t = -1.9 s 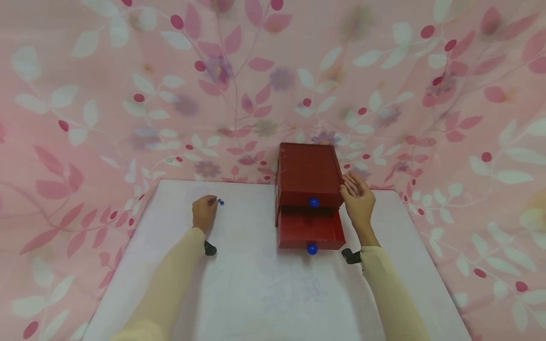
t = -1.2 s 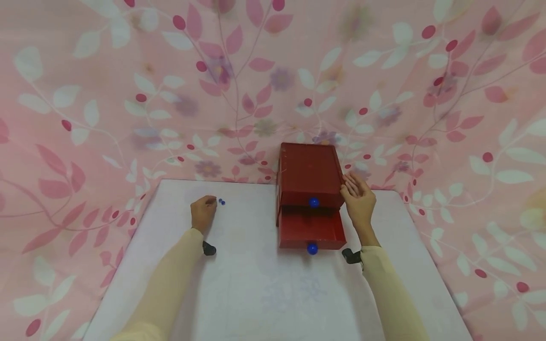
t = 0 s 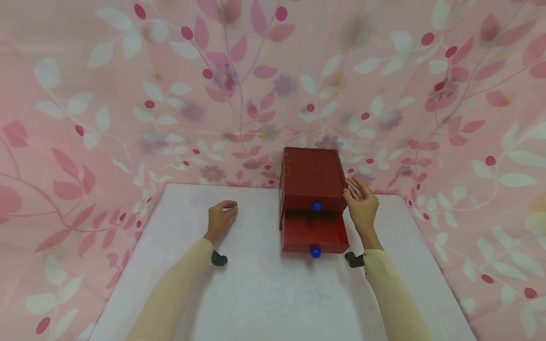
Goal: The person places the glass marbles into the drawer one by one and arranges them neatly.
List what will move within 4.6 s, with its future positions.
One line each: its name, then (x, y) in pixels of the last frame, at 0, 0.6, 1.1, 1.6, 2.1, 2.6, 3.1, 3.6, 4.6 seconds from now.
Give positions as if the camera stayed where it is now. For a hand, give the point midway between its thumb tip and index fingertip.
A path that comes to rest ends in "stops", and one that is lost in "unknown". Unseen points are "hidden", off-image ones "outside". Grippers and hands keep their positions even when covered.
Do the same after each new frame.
small dark glass marble: hidden (251, 207) (258, 205) (263, 204) (266, 207) (274, 208) (283, 211) (295, 216) hidden
left hand: (234, 207) (249, 205) (256, 204) (260, 204) (264, 207) (271, 207) (282, 213) (294, 218) (311, 233)

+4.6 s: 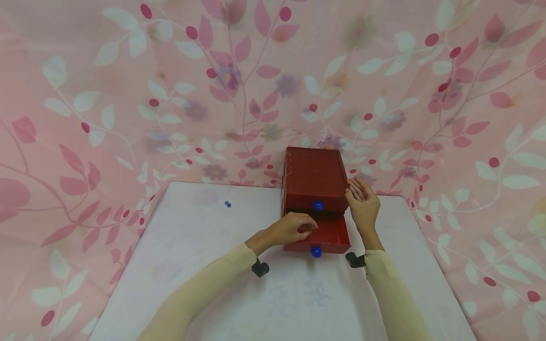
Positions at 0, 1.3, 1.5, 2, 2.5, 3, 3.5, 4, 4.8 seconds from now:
left hand: (312, 233) (311, 237) (311, 238) (311, 235) (304, 225) (295, 221) (277, 213) (254, 205) (227, 206)

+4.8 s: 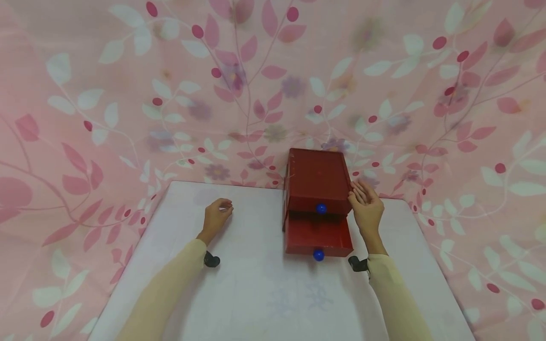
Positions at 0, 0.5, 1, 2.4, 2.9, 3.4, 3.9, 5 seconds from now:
blue glass marble: (231, 206) (231, 206) (231, 206) (236, 212) (241, 211) (248, 206) (257, 203) (288, 212)
left hand: (229, 206) (226, 207) (228, 205) (234, 212) (239, 210) (246, 205) (256, 203) (285, 211)

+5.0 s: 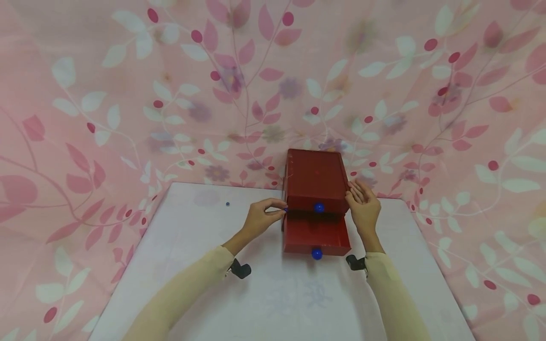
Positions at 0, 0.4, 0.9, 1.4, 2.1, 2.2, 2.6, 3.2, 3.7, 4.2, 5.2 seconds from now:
blue glass marble: (285, 209) (296, 216) (305, 222) (310, 227) (313, 229) (314, 228) (316, 229) (315, 232) (315, 232) hidden hidden
left hand: (283, 210) (295, 217) (304, 223) (309, 229) (315, 231) (315, 230) (317, 232) (316, 235) (316, 234) (317, 230) (288, 217)

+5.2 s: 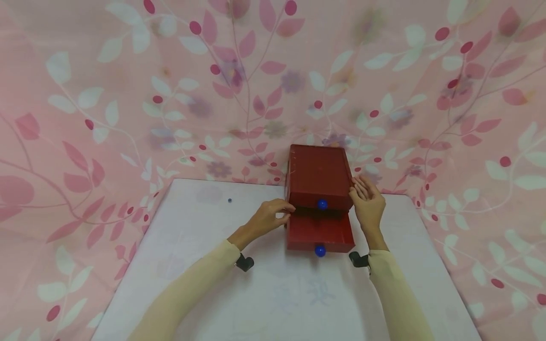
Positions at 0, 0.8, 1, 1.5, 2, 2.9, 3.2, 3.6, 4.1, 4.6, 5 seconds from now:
teal glass marble: (229, 200) (229, 200) (229, 200) (229, 200) (229, 200) (233, 200) hidden hidden hidden hidden (266, 206)
left hand: (291, 214) (250, 210) (240, 208) (227, 204) (223, 204) (234, 202) (239, 206) (244, 206) (256, 208) (262, 209) (266, 205)

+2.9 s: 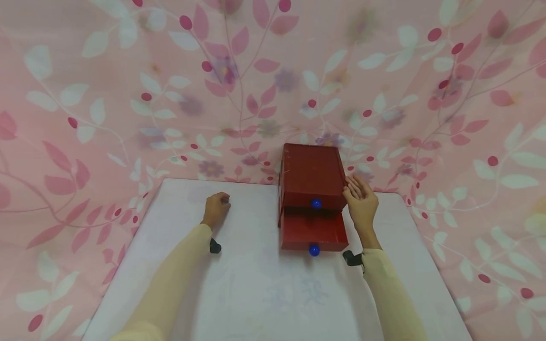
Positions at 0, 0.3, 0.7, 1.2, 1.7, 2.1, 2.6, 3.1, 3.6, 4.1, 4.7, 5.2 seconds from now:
teal glass marble: (226, 200) hidden hidden hidden hidden (260, 206) (269, 202) (276, 208) (289, 215) (296, 221) (302, 229) hidden
left hand: (227, 202) (232, 206) (237, 206) (249, 208) (256, 209) (260, 205) (268, 202) (275, 208) (289, 216) (297, 223) (302, 232) (303, 236)

